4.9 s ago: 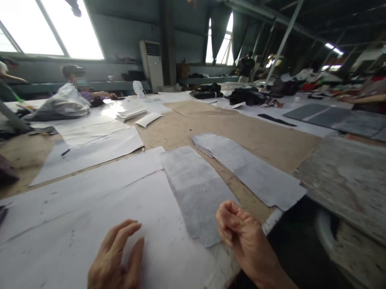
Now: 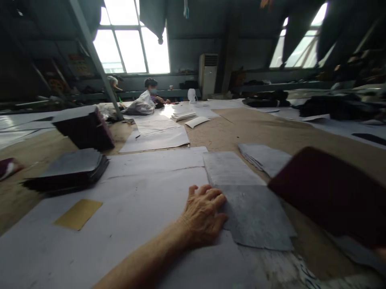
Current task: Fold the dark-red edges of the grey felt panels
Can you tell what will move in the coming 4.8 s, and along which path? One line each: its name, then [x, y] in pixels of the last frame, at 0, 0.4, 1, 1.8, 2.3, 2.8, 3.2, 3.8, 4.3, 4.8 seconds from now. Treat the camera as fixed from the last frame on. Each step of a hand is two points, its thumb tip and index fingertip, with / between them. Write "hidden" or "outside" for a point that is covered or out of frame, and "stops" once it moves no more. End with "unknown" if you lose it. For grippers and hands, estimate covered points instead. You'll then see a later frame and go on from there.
grey felt panel with dark-red backing: hidden hidden [279, 181] [160, 274] [157, 276] [158, 281] [156, 288] outside outside [159, 286]
left hand: [227, 217]/[230, 202] [227, 217]/[224, 201] [198, 189]/[196, 186] [157, 219]/[168, 214] [168, 221]/[173, 209] [167, 215]/[183, 214] [173, 221]/[184, 216] [174, 222]/[184, 217] [172, 219]/[183, 218] [148, 217]/[164, 214]

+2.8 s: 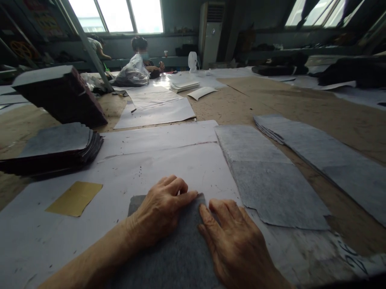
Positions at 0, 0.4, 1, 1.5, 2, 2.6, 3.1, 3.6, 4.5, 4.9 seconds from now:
grey felt panel with dark-red backing: [172, 250] [174, 253] [173, 254] [178, 253] [171, 253] [168, 254] [165, 253] [157, 251] [150, 246] [150, 247]
left hand: [183, 197]/[201, 196] [192, 205]/[202, 197] [194, 206]/[202, 199] [191, 203]/[202, 200] [161, 201]/[180, 197] [165, 207]/[177, 201] [168, 209]/[175, 205] [135, 210]/[154, 207] [118, 218]/[135, 215] [120, 223]/[139, 217]
right hand: [209, 222]/[199, 208] [210, 225]/[199, 207] [211, 224]/[199, 208] [219, 211]/[201, 198] [218, 213]/[200, 201] [211, 214]/[188, 203] [197, 205]/[182, 200] [181, 208]/[170, 204] [160, 218]/[153, 215] [156, 218]/[144, 212]

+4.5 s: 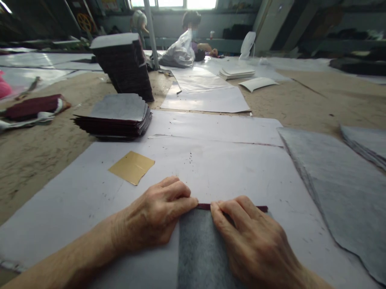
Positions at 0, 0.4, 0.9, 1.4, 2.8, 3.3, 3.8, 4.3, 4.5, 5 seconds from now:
grey felt panel with dark-red backing: [220, 253] [220, 252] [222, 258] [225, 261] [225, 249] [226, 229] [208, 180] [216, 148] [215, 147] [208, 147]
left hand: [180, 205]/[198, 209] [181, 212]/[200, 211] [168, 207]/[190, 203] [196, 268]/[202, 240] [194, 263]/[204, 240] unknown
right hand: [228, 222]/[211, 213] [224, 221]/[204, 207] [218, 224]/[205, 223] [214, 216]/[189, 203] [227, 209]/[225, 214] [271, 226]/[266, 225] [263, 178]/[258, 181] [252, 186]/[246, 191] [254, 191]/[246, 192] [361, 255]/[359, 243]

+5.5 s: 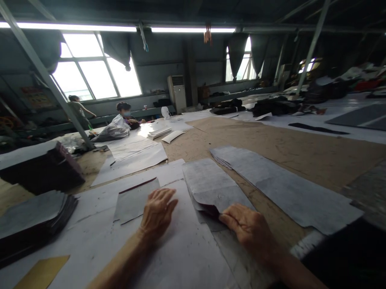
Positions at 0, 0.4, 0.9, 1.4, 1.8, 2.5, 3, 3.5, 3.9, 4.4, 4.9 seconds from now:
grey felt panel with dark-red backing: [222, 206] [222, 207] [215, 212] [206, 218] outside outside outside outside outside outside outside
left hand: [176, 198]/[176, 190] [204, 208]/[204, 203] [203, 205]/[206, 203] [160, 194]/[175, 199] [137, 272]/[145, 249] [133, 262]/[150, 254] [130, 267]/[149, 255] [131, 270]/[146, 267] [111, 269]/[129, 258] [108, 276]/[124, 273] outside/[106, 279]
right hand: [224, 214]/[228, 227] [230, 205]/[236, 222] unknown

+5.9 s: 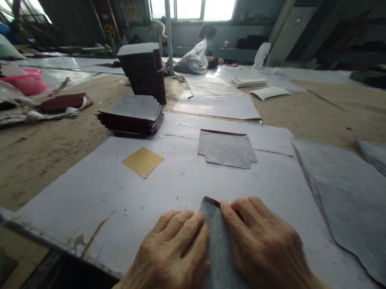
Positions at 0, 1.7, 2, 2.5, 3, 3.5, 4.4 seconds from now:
grey felt panel with dark-red backing: [232, 257] [229, 230] [230, 221] [233, 179] [220, 150] [215, 150] [243, 152]
right hand: [236, 219]/[221, 207] [240, 211]/[237, 218] [261, 188]/[262, 201] [306, 162]/[289, 171] [284, 171]/[280, 185] [297, 216]/[292, 212] unknown

